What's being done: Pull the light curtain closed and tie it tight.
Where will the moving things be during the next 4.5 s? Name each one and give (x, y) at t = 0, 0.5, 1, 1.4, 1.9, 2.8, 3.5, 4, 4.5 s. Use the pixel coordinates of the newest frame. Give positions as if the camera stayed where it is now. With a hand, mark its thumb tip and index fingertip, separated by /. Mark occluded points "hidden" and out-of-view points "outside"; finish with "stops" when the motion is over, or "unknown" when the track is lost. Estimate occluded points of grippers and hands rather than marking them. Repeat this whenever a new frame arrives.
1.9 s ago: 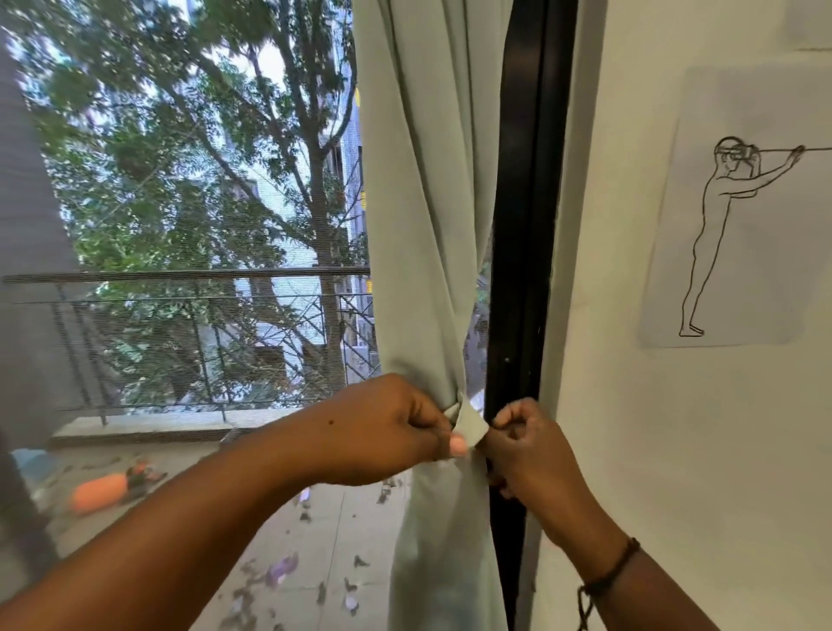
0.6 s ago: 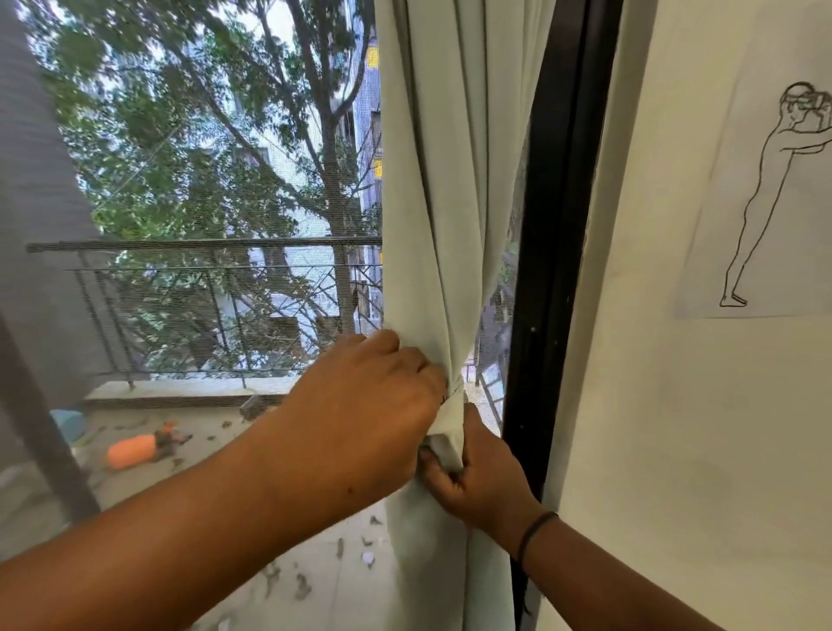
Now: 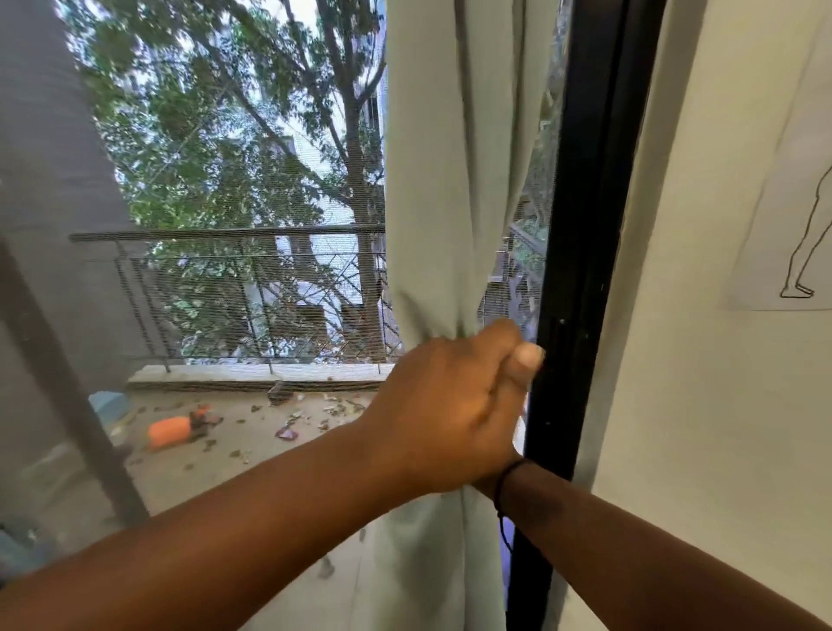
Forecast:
light green curtain: (445, 306) (395, 307) (328, 320) (318, 306) (316, 310) (401, 299) (382, 335) (453, 344) (453, 438)
light green curtain tie band: (430, 396) (399, 375) (327, 369) (332, 363) (374, 384) (383, 335) (394, 392) (456, 392) (456, 392)
left hand: (550, 366)/(518, 388) (385, 272)/(352, 309) (269, 265)/(253, 292) (275, 319)/(272, 313) (305, 340)/(297, 356) (320, 349)/(283, 363) (324, 387)/(309, 403) (447, 485)/(442, 476) (429, 484)/(441, 476)

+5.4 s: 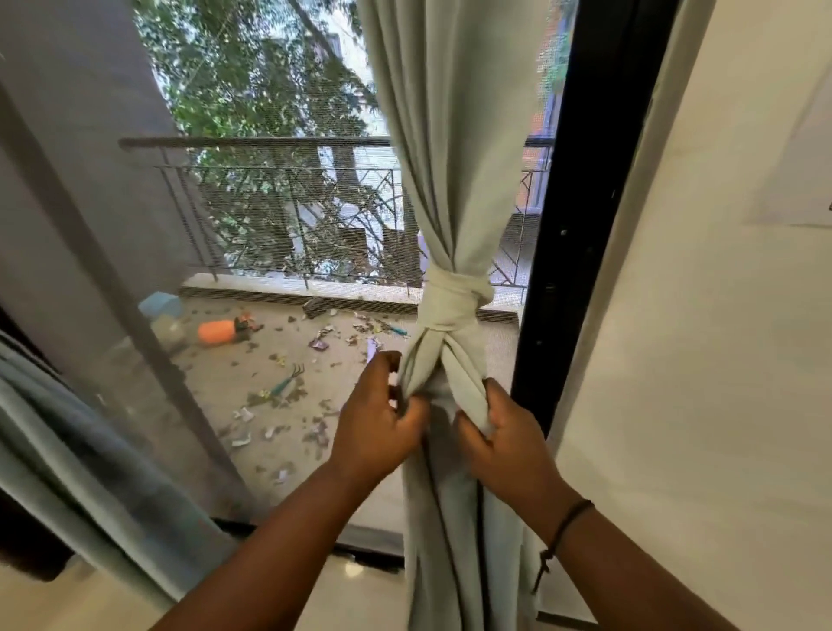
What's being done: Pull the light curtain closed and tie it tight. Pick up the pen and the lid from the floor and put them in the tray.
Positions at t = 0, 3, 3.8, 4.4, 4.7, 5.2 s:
light green curtain: (449, 358) outside (464, 610) stops
green pen: hidden (376, 562) (369, 578) outside outside outside
small stack of white cups: hidden (468, 588) (466, 588) (404, 630) outside outside
left hand: (423, 391)/(418, 367) (363, 588)/(367, 572) (372, 580)/(378, 573) outside outside outside
right hand: (450, 405)/(460, 380) outside (458, 599)/(479, 579) outside/(415, 622) outside outside

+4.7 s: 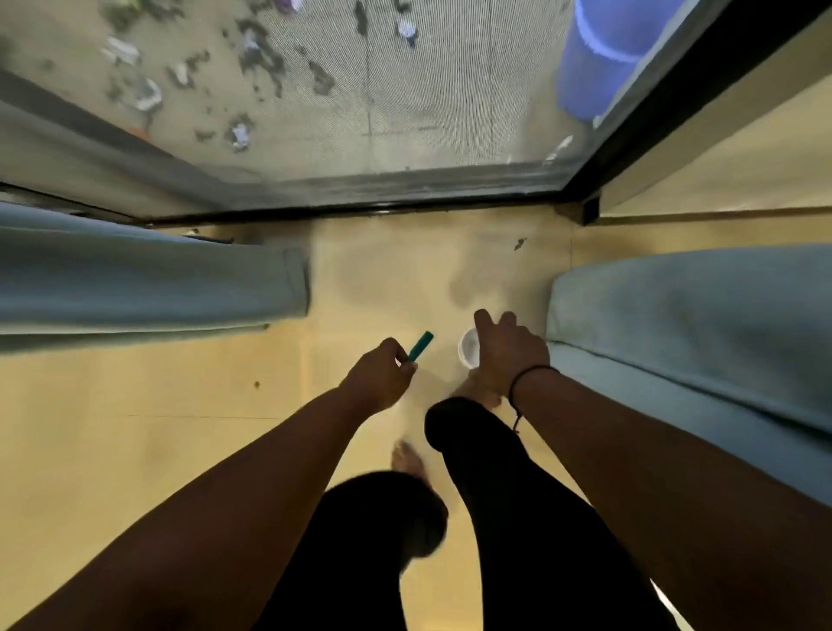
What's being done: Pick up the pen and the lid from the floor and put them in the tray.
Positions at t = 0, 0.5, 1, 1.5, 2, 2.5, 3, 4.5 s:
green pen: (411, 358) outside outside outside outside hidden hidden hidden
small stack of white cups: (472, 347) outside outside outside outside outside hidden hidden
pale blue-green curtain: (143, 280) (143, 280) (143, 280) (143, 280) (143, 280) (143, 280) (143, 280) (215, 144)
left hand: (415, 359)/(404, 364) outside outside outside outside outside outside outside
right hand: (473, 370)/(482, 318) outside/(629, 567) outside outside outside outside outside outside

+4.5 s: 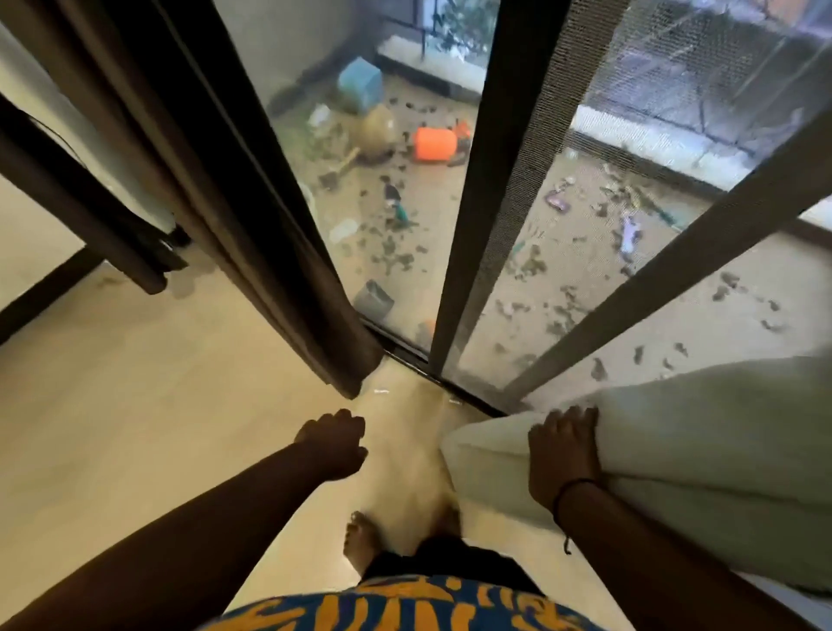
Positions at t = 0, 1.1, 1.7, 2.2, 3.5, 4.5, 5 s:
pale blue-green curtain: (650, 449) (557, 504) (545, 475) (560, 488) outside stops
small white battery-like stick: (381, 392) (381, 392) (386, 411) (392, 428) outside outside outside
small white battery-like stick: (455, 402) (455, 402) (446, 413) (433, 468) outside hidden outside
left hand: (368, 446)/(361, 427) (386, 401)/(382, 388) (386, 402)/(383, 393) (390, 428)/(386, 424) outside outside outside
right hand: (539, 448)/(543, 422) (462, 416)/(462, 413) (453, 410)/(453, 409) (439, 471)/(441, 469) outside unknown

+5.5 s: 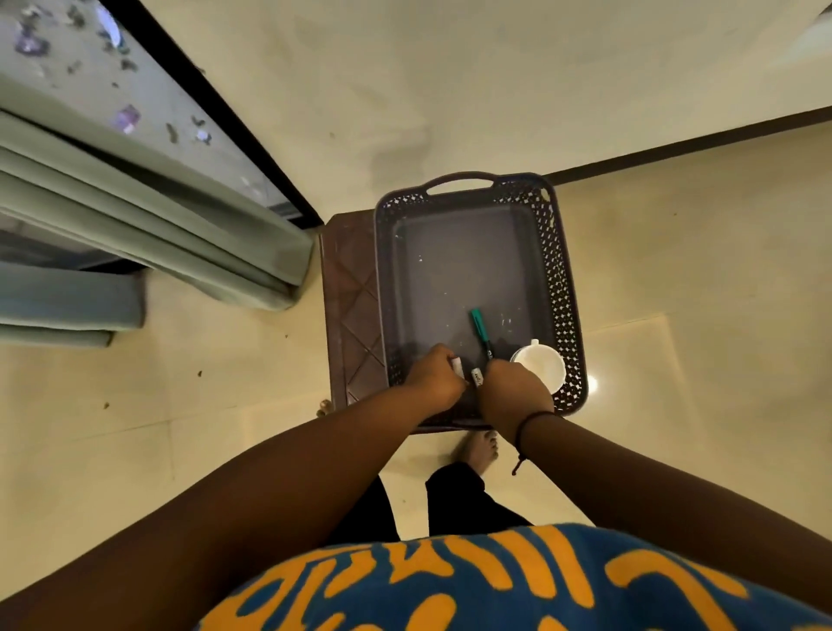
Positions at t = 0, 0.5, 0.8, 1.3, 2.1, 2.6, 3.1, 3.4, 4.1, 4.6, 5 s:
left hand: (464, 378)/(454, 358) (342, 412)/(339, 402) (107, 459)/(111, 441) outside outside outside outside outside outside outside outside
right hand: (492, 379)/(490, 378) (403, 354)/(409, 346) (208, 367)/(217, 339) outside outside outside outside outside outside outside outside

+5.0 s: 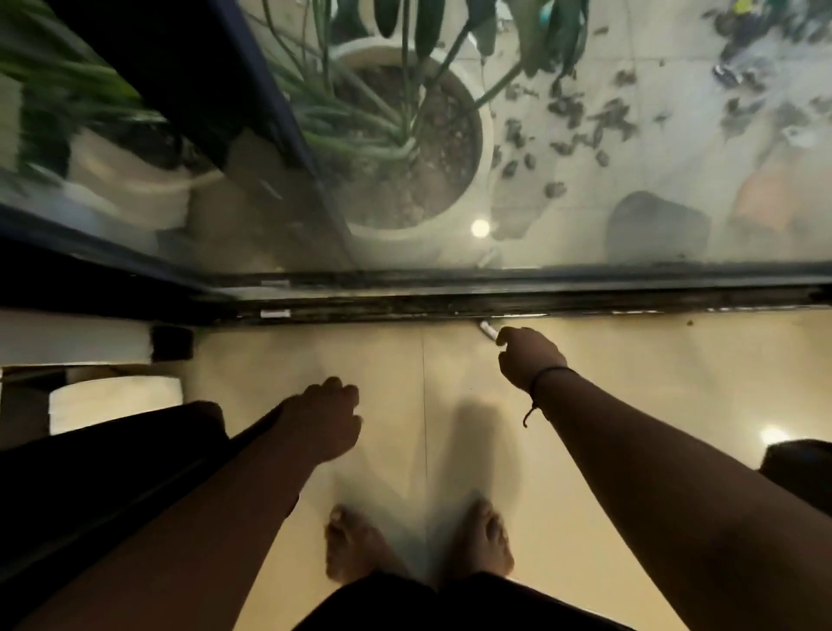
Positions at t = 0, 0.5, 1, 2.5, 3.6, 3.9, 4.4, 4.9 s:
small white battery-like stick: (490, 330) (482, 334) (462, 362) hidden hidden hidden hidden hidden
left hand: (364, 409)/(356, 393) (315, 365)/(307, 350) (293, 318)/(276, 308) unknown
right hand: (511, 347)/(501, 338) (493, 351)/(482, 333) (474, 364)/(467, 364) unknown

